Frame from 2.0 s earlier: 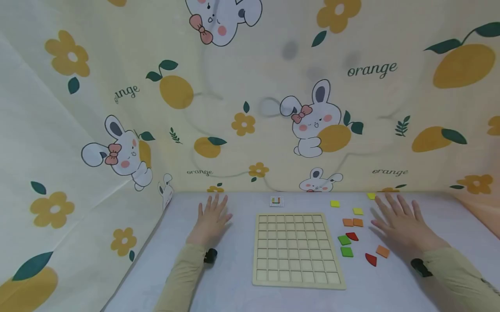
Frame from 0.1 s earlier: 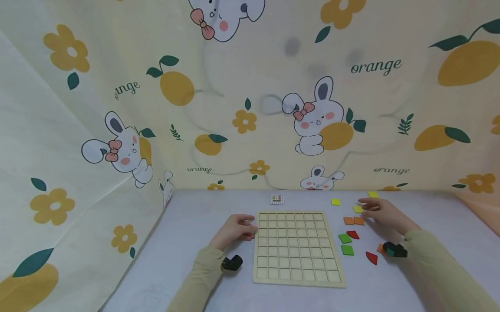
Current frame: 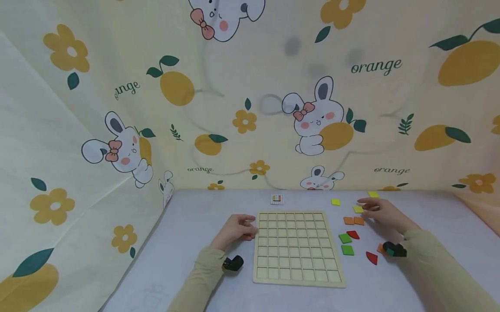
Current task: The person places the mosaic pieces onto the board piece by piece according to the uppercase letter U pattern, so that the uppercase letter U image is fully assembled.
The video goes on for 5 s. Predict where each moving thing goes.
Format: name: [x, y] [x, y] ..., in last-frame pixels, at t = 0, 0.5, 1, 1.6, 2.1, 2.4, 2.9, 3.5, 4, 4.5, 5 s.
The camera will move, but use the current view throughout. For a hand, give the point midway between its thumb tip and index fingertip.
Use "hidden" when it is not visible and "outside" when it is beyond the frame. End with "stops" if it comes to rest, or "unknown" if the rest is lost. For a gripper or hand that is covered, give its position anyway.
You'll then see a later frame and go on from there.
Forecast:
yellow square tile: [358, 209] [359, 210] [359, 210] [335, 207] [297, 214] [282, 219] [275, 223] stops
right hand: [363, 209] [363, 212] [363, 211] [339, 207] [302, 214] [288, 218] [280, 222] [277, 222] [276, 223] [280, 219] [305, 201]

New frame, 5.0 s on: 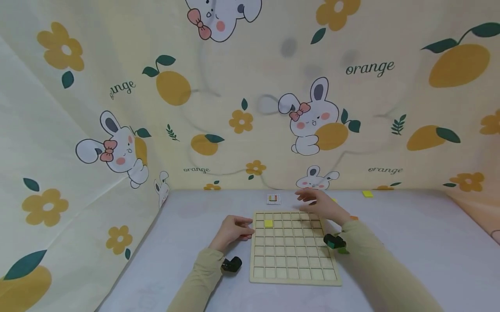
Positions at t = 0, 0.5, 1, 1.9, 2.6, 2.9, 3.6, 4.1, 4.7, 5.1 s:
yellow square tile: [331, 201] [331, 201] [331, 201] [332, 206] [319, 206] [297, 212] [271, 229] [269, 232] [268, 231] [273, 226]
right hand: [301, 201] [324, 199] [330, 202] [334, 206] [323, 204] [302, 212] [275, 229] [273, 231] [272, 230] [281, 230]

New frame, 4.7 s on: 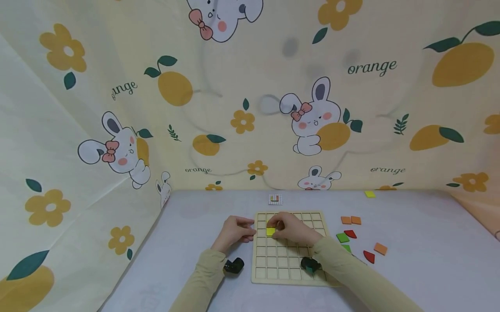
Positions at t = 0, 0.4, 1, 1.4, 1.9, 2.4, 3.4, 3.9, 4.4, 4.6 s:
yellow square tile: [370, 194] [370, 194] [370, 194] [370, 194] [370, 194] [370, 194] [370, 193] [371, 201] [370, 212] [371, 213]
right hand: [274, 230] [283, 231] [290, 225] [299, 212] [349, 192] [370, 196] [372, 196] [373, 202] [372, 212] [374, 214]

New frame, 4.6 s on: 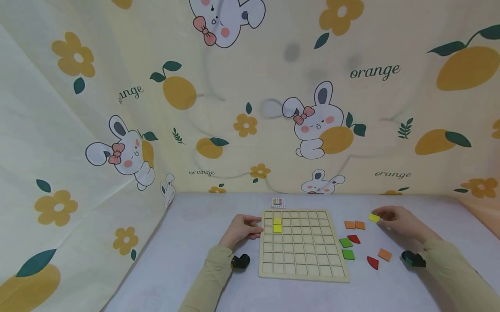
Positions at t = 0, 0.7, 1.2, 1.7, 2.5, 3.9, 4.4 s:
yellow square tile: [374, 218] [368, 217] [342, 212] [309, 217] [279, 236] stops
right hand: [378, 219] [372, 218] [345, 213] [314, 217] [284, 235] [282, 234] [292, 228]

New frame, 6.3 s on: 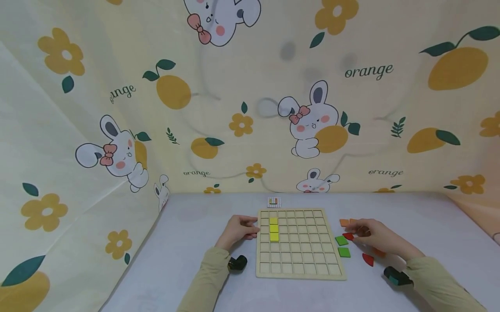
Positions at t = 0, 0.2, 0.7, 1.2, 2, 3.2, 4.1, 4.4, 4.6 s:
red quarter-circle tile: [348, 236] [349, 236] [349, 234] [331, 229] [285, 243] [276, 245] stops
right hand: [352, 236] [353, 237] [353, 236] [336, 230] [291, 243] [281, 246] stops

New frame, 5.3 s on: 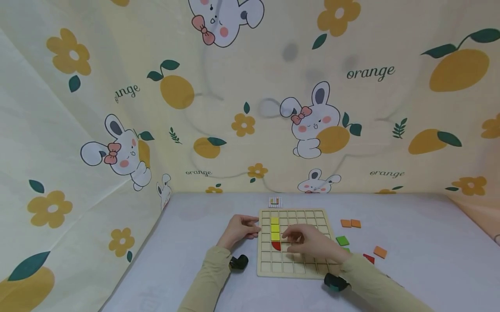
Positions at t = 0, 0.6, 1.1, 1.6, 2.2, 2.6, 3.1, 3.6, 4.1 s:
green square tile: [345, 252] [345, 252] [345, 252] [344, 252] [343, 249] [318, 244] [291, 248] [286, 246] [286, 246]
right hand: [290, 243] [329, 234] [346, 245] [347, 252] [346, 248] [323, 243] [295, 248] [290, 245] [289, 245]

